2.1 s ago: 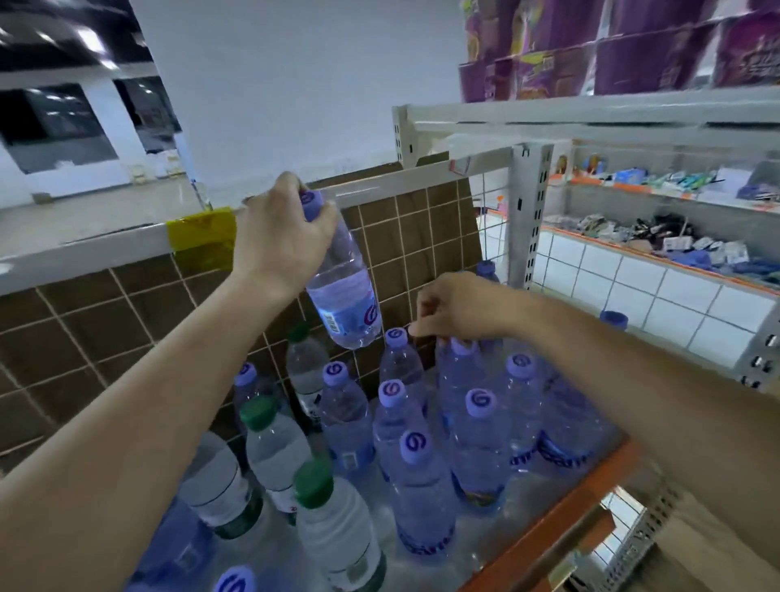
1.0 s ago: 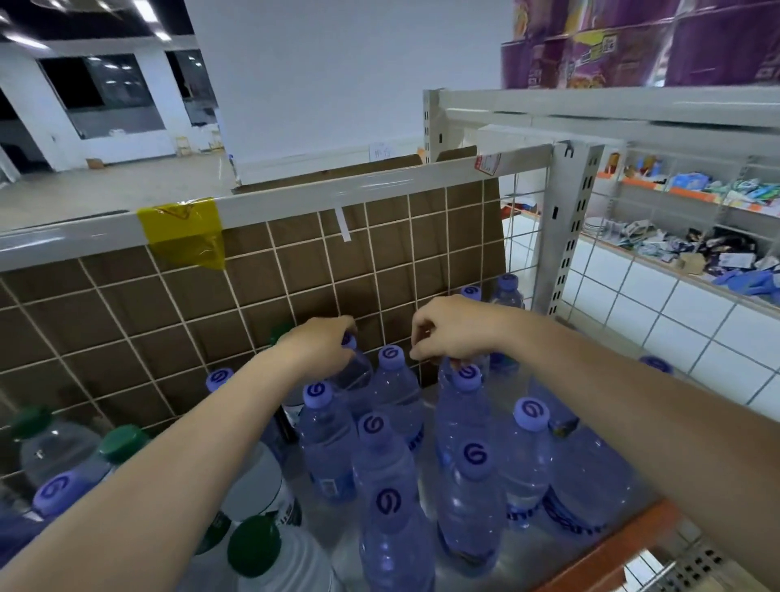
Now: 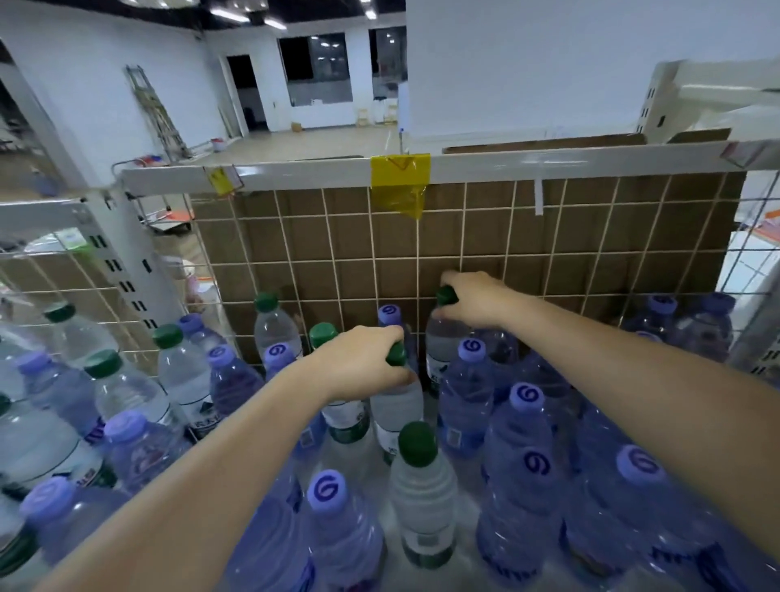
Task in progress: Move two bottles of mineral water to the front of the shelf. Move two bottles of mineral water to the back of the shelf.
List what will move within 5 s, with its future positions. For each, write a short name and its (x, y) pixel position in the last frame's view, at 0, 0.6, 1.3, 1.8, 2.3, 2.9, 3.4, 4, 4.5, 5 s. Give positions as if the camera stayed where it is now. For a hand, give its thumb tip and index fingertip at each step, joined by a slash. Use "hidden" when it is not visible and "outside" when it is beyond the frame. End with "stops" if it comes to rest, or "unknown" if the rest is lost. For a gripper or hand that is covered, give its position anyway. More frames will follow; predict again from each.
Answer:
green-capped water bottle: (397, 405) (329, 321) hidden outside outside outside outside outside stops
green-capped water bottle: (446, 339) (416, 254) outside outside outside outside outside outside stops
purple-capped water bottle: hidden hidden hidden hidden (27, 405) (27, 405) (27, 405) (27, 405) (27, 405) (8, 389)
left hand: (419, 370)/(401, 363) (317, 199)/(288, 211) unknown
right hand: (429, 312)/(439, 286) (381, 156)/(408, 145) outside unknown

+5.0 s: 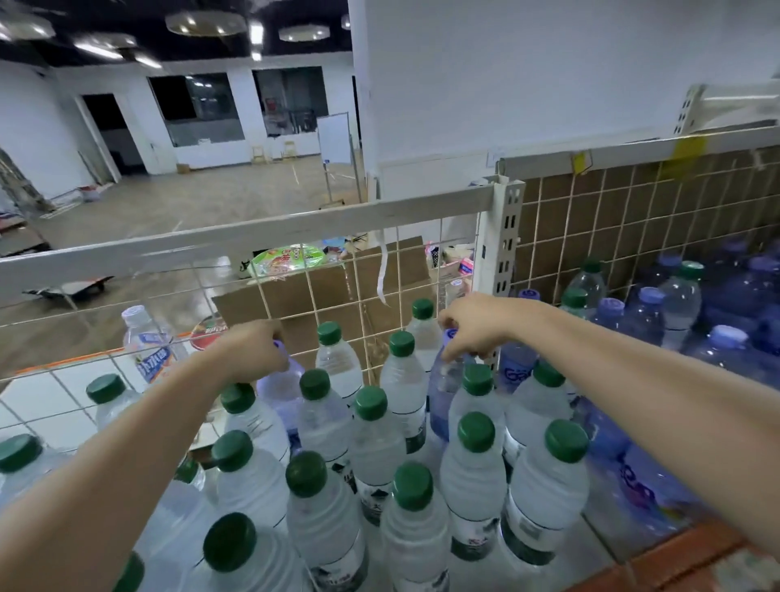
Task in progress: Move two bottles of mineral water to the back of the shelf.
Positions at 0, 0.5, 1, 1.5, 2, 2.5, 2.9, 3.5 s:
purple-capped water bottle: (283, 388) (254, 266) (542, 205) outside outside outside outside outside
purple-capped water bottle: (446, 385) (492, 286) (742, 239) outside outside outside outside outside
left hand: (281, 360)/(279, 353) (267, 168)/(230, 174) (570, 51)/(516, 67) outside outside outside (779, 301)/(774, 300) (744, 265)/(713, 251)
right hand: (439, 361)/(451, 342) (487, 202)/(505, 206) (749, 101)/(760, 116) outside outside outside outside outside

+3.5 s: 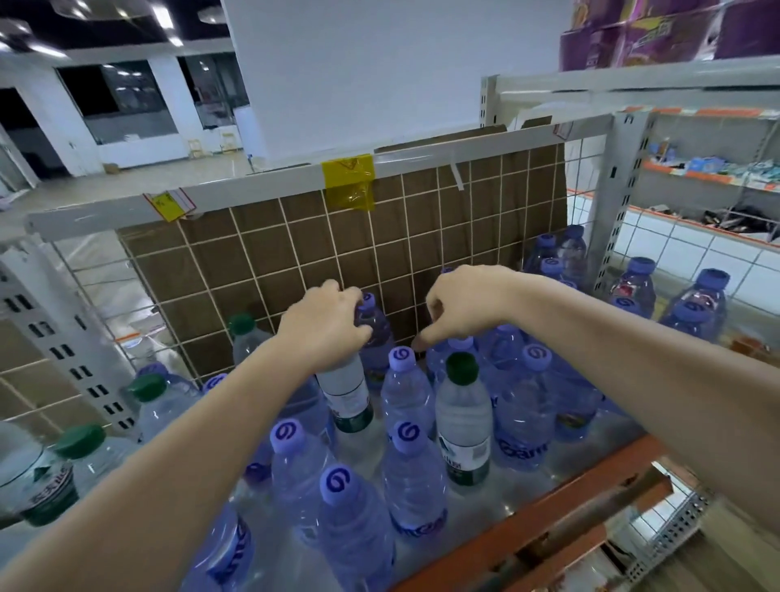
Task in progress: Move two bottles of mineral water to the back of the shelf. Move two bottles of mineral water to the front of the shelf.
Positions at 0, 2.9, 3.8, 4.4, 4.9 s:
green-capped water bottle: (344, 385) hidden outside outside outside
green-capped water bottle: (463, 419) hidden outside outside outside

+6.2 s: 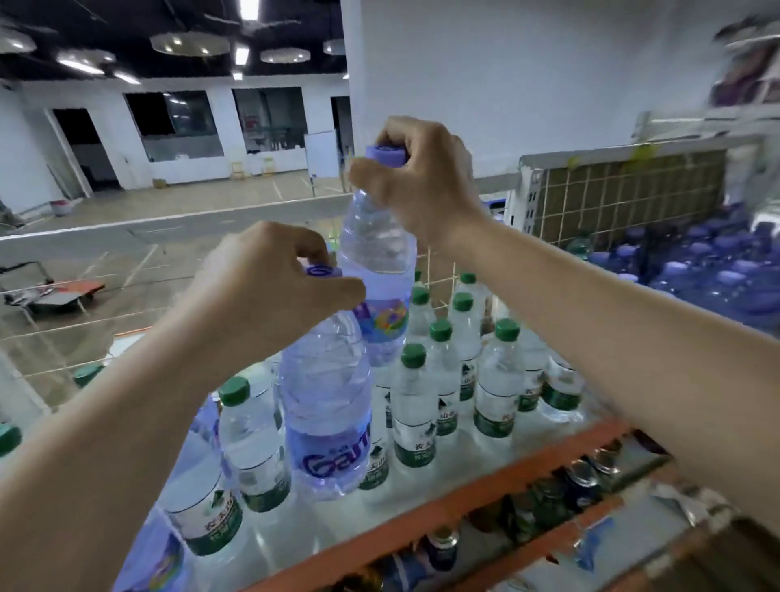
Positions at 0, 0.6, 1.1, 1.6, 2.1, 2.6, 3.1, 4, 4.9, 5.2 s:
purple-capped water bottle: (325, 391) (625, 311) (752, 204) (742, 171) (696, 238) (681, 274) (678, 270) hidden hidden hidden
purple-capped water bottle with colorful label: (377, 262) (702, 222) outside outside outside (759, 275) (756, 277) hidden hidden hidden
green-capped water bottle: hidden hidden hidden hidden hidden (603, 260) (603, 260) (598, 266) (665, 177) (704, 133)
green-capped water bottle: hidden hidden hidden (582, 254) (582, 254) (582, 254) (582, 254) (583, 258) (622, 184) (637, 149)
left hand: (359, 283)/(330, 289) (655, 204)/(627, 214) (777, 122)/(744, 135) (759, 109)/(737, 116) (703, 208)/(690, 210) (682, 252)/(669, 251) (677, 248)/(659, 243) (593, 258)/(571, 252) (630, 138)/(622, 141) (662, 70)/(678, 78)
right hand: (347, 163)/(382, 177) (689, 125)/(704, 141) outside outside (752, 202)/(764, 202) (745, 261)/(750, 252) (727, 255)/(733, 250) (586, 239)/(569, 226) (613, 138)/(613, 134) (631, 93)/(631, 90)

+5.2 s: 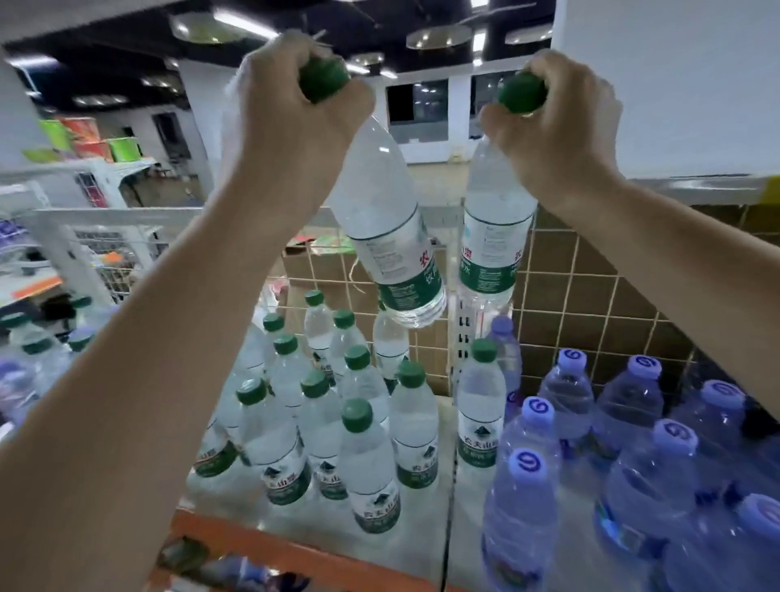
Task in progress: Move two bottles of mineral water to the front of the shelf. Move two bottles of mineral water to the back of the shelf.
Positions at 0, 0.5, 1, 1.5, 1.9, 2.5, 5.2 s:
green-capped water bottle: (380, 201) outside outside (93, 320) (117, 356) (119, 352) hidden
green-capped water bottle: (500, 201) (194, 208) (91, 225) (167, 282) (193, 318) (223, 331) hidden
purple-capped water bottle with colorful label: hidden (32, 422) (32, 422) (32, 422) (32, 422) (32, 422) (65, 309)
left hand: (365, 81)/(340, 100) outside outside (127, 279)/(113, 276) (149, 336)/(147, 325) (147, 330)/(170, 315) (115, 180)/(104, 196)
right hand: (479, 105)/(493, 98) (157, 114)/(186, 111) (66, 158)/(84, 152) (135, 237)/(154, 230) (169, 296)/(186, 288) (193, 327)/(218, 316) (189, 172)/(220, 187)

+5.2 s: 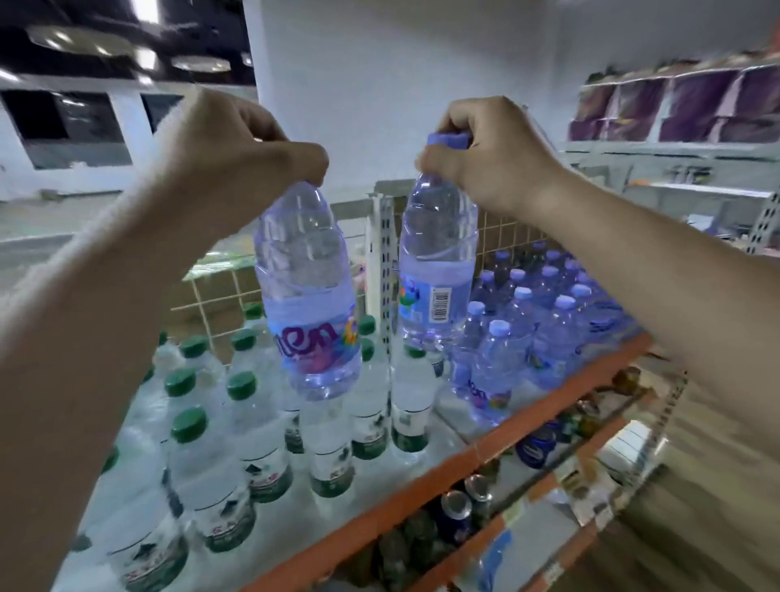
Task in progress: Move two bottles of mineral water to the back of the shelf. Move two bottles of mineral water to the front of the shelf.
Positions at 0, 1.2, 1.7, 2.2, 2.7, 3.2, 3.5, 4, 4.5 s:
purple-capped water bottle with colorful label: (307, 287) (549, 201) (517, 222) (506, 261) (507, 269) (510, 267) (510, 267) hidden hidden
purple-capped water bottle with colorful label: (436, 250) (594, 202) (550, 217) (539, 255) (534, 270) (540, 265) (540, 265) hidden hidden
left hand: (323, 160)/(302, 176) (548, 152)/(533, 158) (506, 196)/(497, 197) (496, 253)/(489, 252) (495, 268)/(491, 267) (517, 242)/(505, 246) (510, 220)/(502, 229) (440, 226)/(435, 240) (344, 293)/(338, 312)
right hand: (415, 151)/(441, 161) (579, 162)/(591, 167) (533, 190)/(538, 190) (524, 240)/(529, 241) (522, 267)/(523, 265) (542, 240)/(537, 242) (520, 226)/(521, 230) (465, 238)/(469, 242) (422, 303)/(414, 286)

